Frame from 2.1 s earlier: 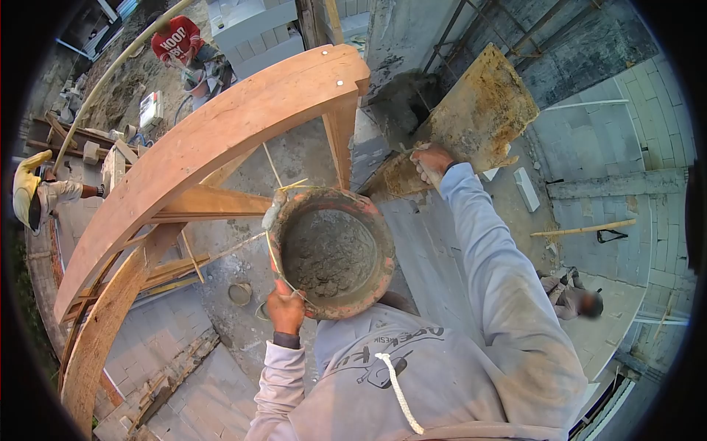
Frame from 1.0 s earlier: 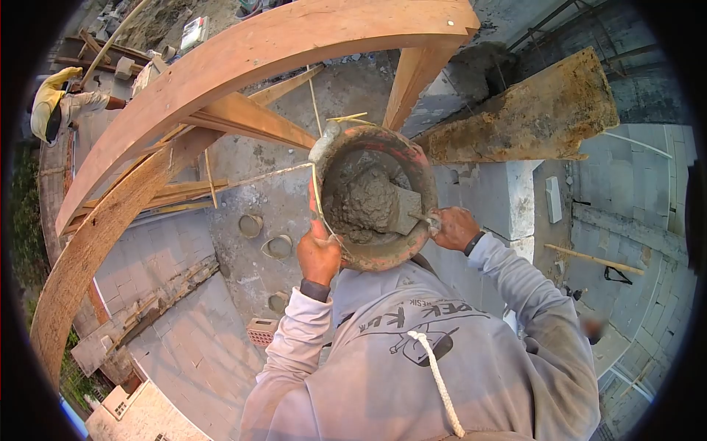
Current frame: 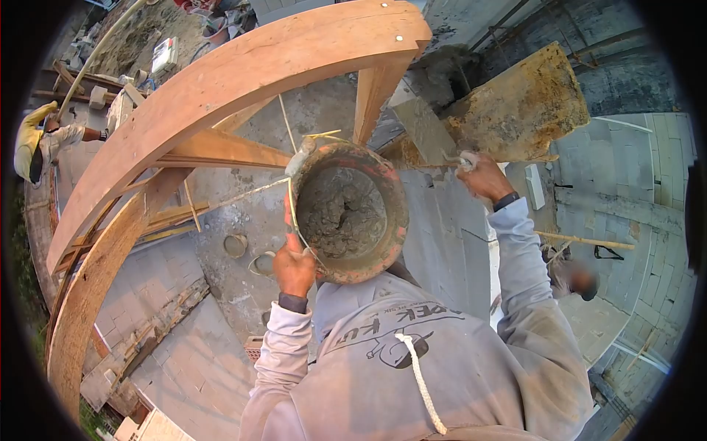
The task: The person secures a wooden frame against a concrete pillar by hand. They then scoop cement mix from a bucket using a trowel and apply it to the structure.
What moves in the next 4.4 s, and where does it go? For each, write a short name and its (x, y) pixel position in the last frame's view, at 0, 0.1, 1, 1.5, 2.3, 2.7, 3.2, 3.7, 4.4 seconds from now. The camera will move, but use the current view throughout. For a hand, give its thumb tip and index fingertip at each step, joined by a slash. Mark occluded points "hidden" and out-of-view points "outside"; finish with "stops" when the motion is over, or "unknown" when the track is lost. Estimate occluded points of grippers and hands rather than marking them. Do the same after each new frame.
metal trowel with wooden handle: (434, 144) (418, 196) (390, 220) (444, 110) (446, 120) (392, 214) (375, 232) (432, 152) (438, 113)
right hand: (459, 173)/(461, 161) (450, 206)/(450, 195) (422, 237)/(421, 222) (453, 125)/(452, 129) (453, 145)/(455, 146) (410, 221)/(412, 217) (404, 247)/(403, 233) (456, 169)/(458, 170) (447, 123)/(448, 128)

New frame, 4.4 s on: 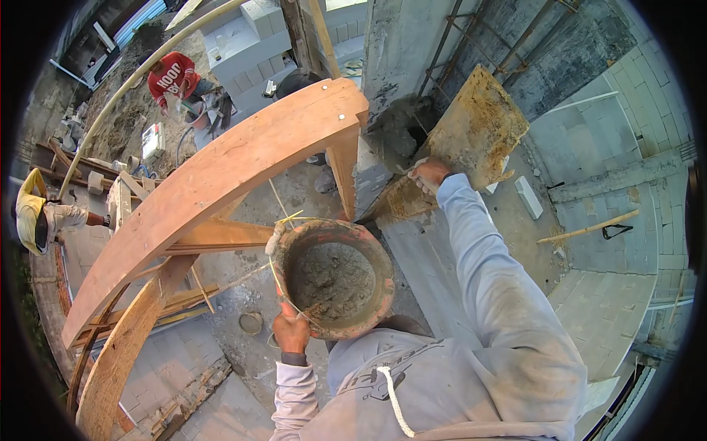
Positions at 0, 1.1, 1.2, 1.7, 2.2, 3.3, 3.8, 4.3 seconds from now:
orange mortar bucket: (333, 278) (330, 278) (332, 277) (333, 276) (332, 273) (334, 274) (332, 274) (347, 279)
metal trowel with wooden handle: (402, 165) (404, 152) (407, 150) (416, 152) (394, 258) (401, 224) (405, 191) (357, 259)
left hand: (302, 314)/(301, 318) (300, 311)/(300, 313) (301, 310)/(301, 312) (303, 309)/(300, 311) (307, 304)/(306, 308) (305, 309)/(303, 312) (305, 309)/(304, 314) (330, 315)/(322, 315)
right hand: (411, 173)/(414, 177) (403, 158)/(401, 164) (408, 161)/(406, 165) (416, 169)/(416, 174) (415, 263)/(418, 256) (426, 238)/(426, 230) (423, 208)/(427, 205) (372, 263)/(374, 258)

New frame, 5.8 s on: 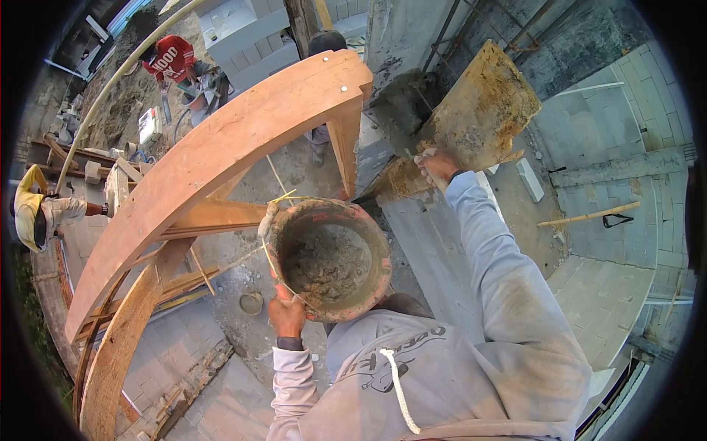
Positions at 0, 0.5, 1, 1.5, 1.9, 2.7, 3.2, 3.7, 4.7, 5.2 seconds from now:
orange mortar bucket: (327, 259) (335, 256) (331, 261) (332, 261) (331, 257) (341, 264) (340, 260) (336, 260) (350, 258) (342, 264)
metal trowel with wooden handle: (407, 150) (410, 129) (419, 130) (414, 125) (417, 184) (353, 272) (396, 229) (408, 145) (375, 226) (355, 239)
left hand: (298, 296)/(298, 302) (305, 291)/(300, 295) (301, 297)/(299, 301) (302, 294)/(300, 297) (305, 289)/(302, 295) (316, 303)/(311, 305) (309, 296)/(306, 301) (304, 297)/(303, 303) (324, 291)/(317, 293) (329, 303)/(320, 306)
right hand: (416, 157)/(420, 163) (416, 142)/(417, 148) (421, 138)/(420, 148) (417, 135)/(415, 143) (433, 204)/(440, 193) (381, 278)/(373, 264) (424, 245)/(430, 236) (415, 150)/(416, 158) (392, 238)/(395, 232) (371, 249)/(372, 244)

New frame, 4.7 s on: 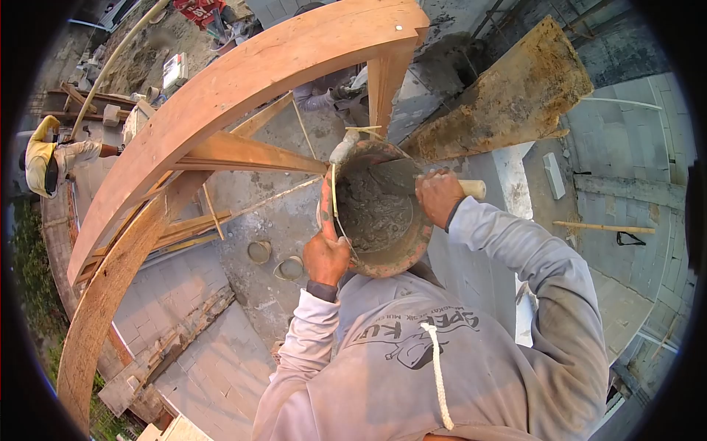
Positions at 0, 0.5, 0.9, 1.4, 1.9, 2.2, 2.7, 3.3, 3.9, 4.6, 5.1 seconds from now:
orange mortar bucket: (378, 207) (369, 213) (363, 215) (364, 208) (365, 206) (368, 204) (370, 203) (366, 199) (378, 216) (370, 207) (370, 204)
metal trowel with wooden handle: (409, 179) (384, 191) (361, 216) (384, 216) (461, 101) (451, 105) (456, 94) (456, 125) (399, 223) (390, 219) (398, 210)
left hand: (345, 239)/(337, 240) (348, 253)/(338, 255) (339, 253)/(329, 256) (329, 244)/(324, 248) (326, 239)/(320, 245) (329, 234)/(321, 239) (325, 232)/(323, 238) (330, 231)/(325, 236) (347, 243)/(338, 243) (334, 240)/(328, 244) (332, 236)/(328, 239)
right hand: (424, 194)/(428, 189) (399, 203)/(400, 198) (383, 226)/(384, 220) (411, 228)/(409, 216) (470, 119)/(471, 128) (459, 114)/(460, 121) (459, 102)/(456, 110) (465, 152)/(468, 151) (416, 231)/(416, 225) (415, 237)/(414, 225) (420, 229)/(421, 216)

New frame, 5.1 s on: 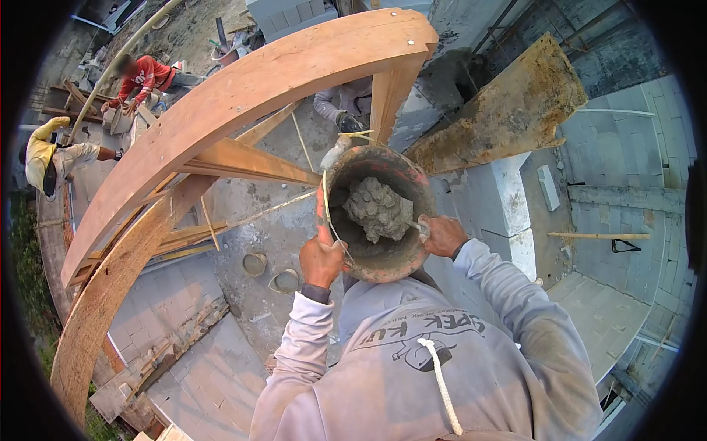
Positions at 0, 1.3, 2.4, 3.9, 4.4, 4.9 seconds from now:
orange mortar bucket: (374, 213) (365, 210) (366, 206) (393, 220) (386, 225) (377, 215)
metal trowel with wooden handle: (401, 219) (449, 168) (455, 107) (401, 195) (391, 246) (419, 222)
left hand: (337, 244)/(333, 247) (327, 239)/(321, 243) (329, 230)/(323, 238) (358, 247)/(348, 249) (350, 256)/(342, 255) (339, 244)/(333, 248)
right hand: (422, 238)/(423, 225) (468, 185)/(469, 185) (456, 121)/(454, 126) (416, 209)/(420, 206) (415, 256)/(409, 245) (448, 239)/(448, 227)

